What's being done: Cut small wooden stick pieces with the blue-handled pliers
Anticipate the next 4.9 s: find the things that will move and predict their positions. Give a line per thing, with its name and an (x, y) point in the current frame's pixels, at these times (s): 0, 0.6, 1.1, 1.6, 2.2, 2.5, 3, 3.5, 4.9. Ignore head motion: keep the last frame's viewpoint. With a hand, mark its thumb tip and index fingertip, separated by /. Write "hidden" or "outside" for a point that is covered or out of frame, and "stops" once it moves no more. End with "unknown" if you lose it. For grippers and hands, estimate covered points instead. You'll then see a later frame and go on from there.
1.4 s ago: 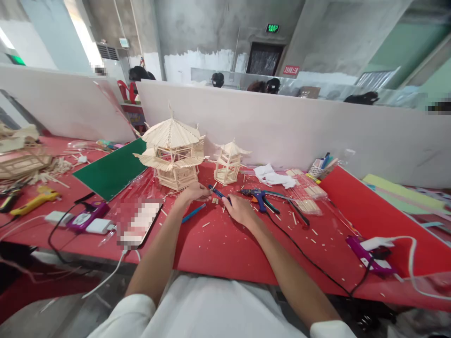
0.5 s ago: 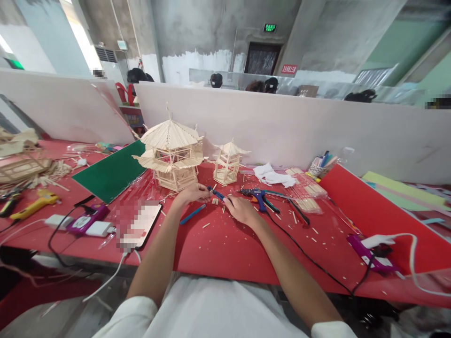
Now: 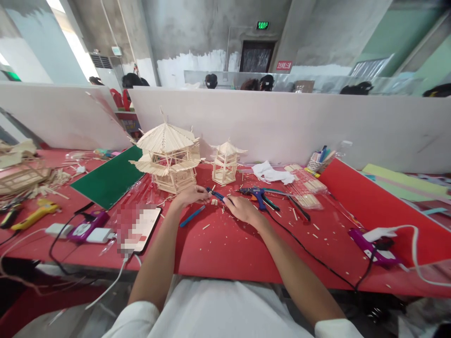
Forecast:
blue-handled pliers: (225, 199) (225, 199) (224, 199) (225, 197) (242, 196) (246, 216) (248, 220) stops
small wooden stick piece: (209, 192) (209, 193) (209, 192) (209, 190) (212, 190) (214, 189) (223, 194) (224, 195) (228, 191)
left hand: (214, 196)/(210, 200) (212, 196)/(209, 199) (212, 195)/(208, 199) (213, 192)/(209, 197) (216, 190)/(210, 197) (218, 189)/(210, 197) (225, 196)/(220, 202) (225, 198)/(222, 203) (225, 198)/(228, 194)
right hand: (224, 198)/(226, 206) (224, 198)/(226, 205) (224, 198)/(226, 206) (223, 195)/(227, 205) (234, 197)/(242, 194) (239, 210)/(246, 198) (231, 195)/(229, 193) (226, 194)/(225, 196) (228, 195)/(231, 189)

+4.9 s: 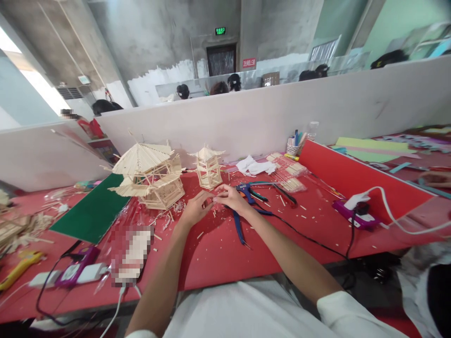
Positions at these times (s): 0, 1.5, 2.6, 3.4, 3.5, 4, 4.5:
left hand: (213, 203)/(215, 199) (215, 218)/(216, 218) (212, 207)/(213, 207) (212, 199)/(213, 198) (212, 199)/(213, 198) (211, 197)/(213, 194) (213, 199)/(217, 193)

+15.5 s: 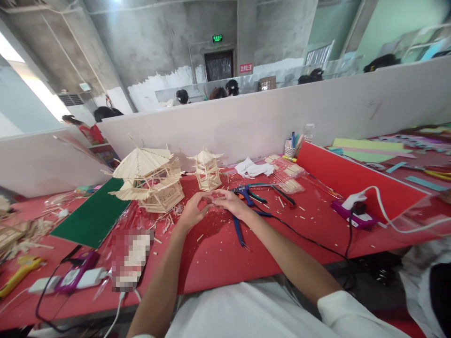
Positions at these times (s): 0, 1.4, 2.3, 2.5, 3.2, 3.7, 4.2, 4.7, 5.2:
blue-handled pliers: (237, 222) (237, 222) (237, 217) (230, 202) (213, 201) (211, 199) stops
small wooden stick piece: (211, 199) (206, 201) (205, 199) (202, 195) (198, 192) stops
left hand: (211, 205)/(212, 195) (204, 202)/(206, 200) (204, 200)/(208, 201) (203, 196)/(205, 197) (199, 192)/(198, 192) (197, 193)/(199, 192) (196, 194)/(196, 194) stops
right hand: (213, 202)/(210, 194) (213, 215)/(210, 217) (235, 225)/(236, 209) (227, 205)/(230, 197) (213, 199)/(206, 196) (212, 201)/(205, 192) stops

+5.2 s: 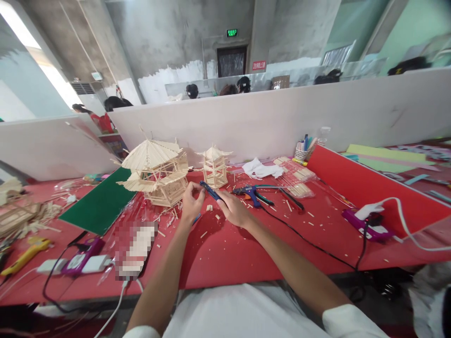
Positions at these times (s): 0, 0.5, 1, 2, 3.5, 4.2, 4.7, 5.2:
right hand: (218, 200)/(210, 189) (218, 200)/(211, 188) (217, 200)/(213, 191) (218, 196)/(213, 192) (218, 198)/(215, 199) stops

